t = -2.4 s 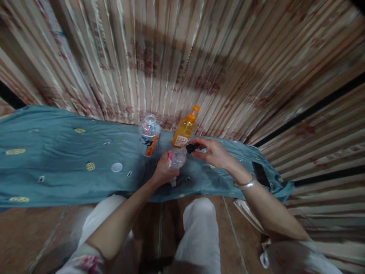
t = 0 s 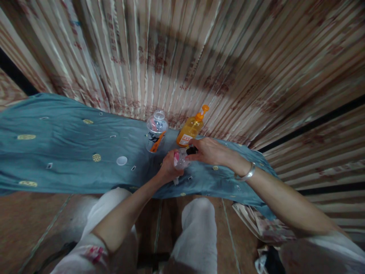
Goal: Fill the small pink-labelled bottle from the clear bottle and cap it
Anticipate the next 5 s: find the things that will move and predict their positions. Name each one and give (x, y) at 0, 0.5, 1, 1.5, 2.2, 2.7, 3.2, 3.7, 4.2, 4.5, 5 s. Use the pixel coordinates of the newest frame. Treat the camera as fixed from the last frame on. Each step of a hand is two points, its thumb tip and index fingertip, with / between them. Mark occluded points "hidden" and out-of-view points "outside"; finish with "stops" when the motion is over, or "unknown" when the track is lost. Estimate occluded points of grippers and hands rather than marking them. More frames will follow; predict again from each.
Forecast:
small pink-labelled bottle: (181, 159) (181, 159) (181, 159) (180, 159) (180, 158) (181, 154) (191, 146) (188, 145) stops
black pump cap: (192, 150) (192, 150) (192, 149) (190, 149) (189, 151) (191, 144) (204, 132) (195, 131) stops
left hand: (181, 170)/(180, 153) (181, 171)/(180, 152) (180, 171)/(180, 153) (181, 171)/(179, 153) (181, 170)/(178, 152) (184, 170)/(176, 144) (177, 157)/(174, 141) (180, 153)/(184, 139) unknown
right hand: (186, 157)/(188, 149) (189, 157)/(187, 149) (186, 153)/(191, 152) (186, 154)/(188, 153) (176, 161)/(187, 151) (176, 157)/(183, 146) (188, 146)/(192, 136) (187, 146)/(186, 136) (190, 148)/(189, 138) (190, 146)/(192, 136) (192, 149)/(198, 136)

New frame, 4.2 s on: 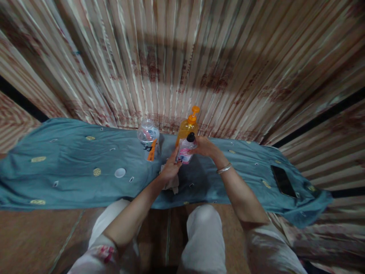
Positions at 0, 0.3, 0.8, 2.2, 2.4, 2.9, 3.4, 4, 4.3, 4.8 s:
white screw cap: (120, 173) (120, 173) (120, 173) (143, 156) (149, 147) (151, 119) (148, 125) stops
right hand: (188, 153)/(186, 142) (188, 151)/(189, 140) (189, 154)/(195, 139) (148, 154)/(145, 152) (153, 144)/(149, 143) (151, 125)/(150, 119) (156, 128)/(149, 127) (145, 128)/(154, 122) (152, 130)/(152, 128) (146, 127)/(153, 124)

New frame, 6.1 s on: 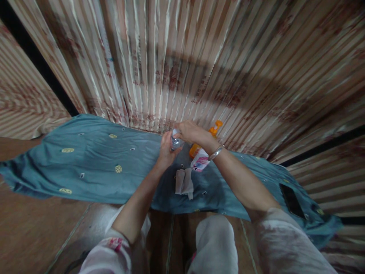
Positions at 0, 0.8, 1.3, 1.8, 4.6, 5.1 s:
clear bottle with orange and white label: (175, 143) (174, 143) (172, 142) (172, 144) (165, 144) (176, 148)
white screw cap: (175, 132) (175, 131) (173, 129) (174, 130) (158, 122) (180, 129)
white tissue: (184, 182) (184, 182) (184, 182) (184, 182) (172, 175) (186, 155)
left hand: (182, 148)/(173, 131) (183, 150)/(169, 127) (178, 152)/(162, 129) (176, 155)/(159, 132) (175, 153)/(161, 142) (184, 161)/(168, 139)
right hand: (174, 136)/(177, 132) (174, 135)/(182, 132) (176, 141)/(183, 133) (177, 150)/(182, 144) (175, 160)/(171, 156) (184, 154)/(181, 148)

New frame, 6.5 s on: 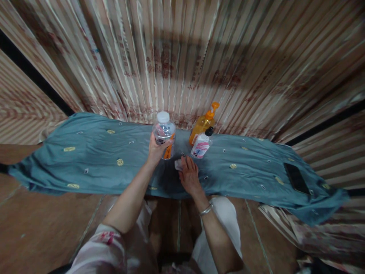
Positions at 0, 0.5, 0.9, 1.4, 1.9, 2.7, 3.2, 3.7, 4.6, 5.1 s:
clear bottle with orange and white label: (165, 136) (167, 139) (170, 137) (168, 137) (172, 144) (168, 139) (166, 138) (165, 135) (166, 133) (162, 133)
white screw cap: (163, 117) (164, 121) (170, 117) (166, 118) (169, 117) (160, 109) (160, 110) (163, 112) (167, 115) (161, 117)
white tissue: (180, 164) (184, 154) (178, 140) (175, 152) (179, 124) (183, 156) (170, 168) (175, 155) (180, 166) (182, 168)
left hand: (172, 140)/(160, 128) (175, 142)/(162, 132) (173, 143)/(165, 130) (174, 145)/(165, 134) (177, 148)/(169, 136) (172, 141)/(163, 134) (174, 140)/(160, 133) (175, 144)/(159, 131) (172, 140)/(159, 128) (170, 143)/(156, 129)
right hand: (182, 171)/(180, 157) (185, 156)/(183, 146) (178, 140)/(183, 130) (176, 153)/(181, 141) (180, 128)/(177, 119) (182, 144)/(170, 145) (181, 153)/(168, 151) (175, 155)/(180, 146) (180, 174)/(184, 160) (185, 179)/(188, 165)

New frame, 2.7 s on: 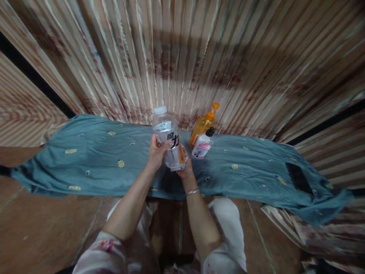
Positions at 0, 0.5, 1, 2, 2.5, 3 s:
clear bottle with orange and white label: (169, 140) (167, 139) (166, 136) (167, 135) (163, 134) (162, 133)
white screw cap: (160, 110) (161, 111) (164, 113) (168, 116) (162, 118) (160, 117)
white tissue: (184, 158) (171, 169) (176, 156) (181, 167) (183, 169) (185, 170)
left hand: (173, 143)/(164, 135) (175, 141)/(161, 134) (176, 145)/(160, 132) (173, 141)/(160, 129) (171, 145)/(156, 130) (169, 146)/(152, 130)
right hand: (183, 145)/(171, 147) (182, 154)/(169, 152) (176, 156)/(181, 147) (182, 175)/(185, 161) (186, 181)/(190, 166) (215, 185)/(221, 173)

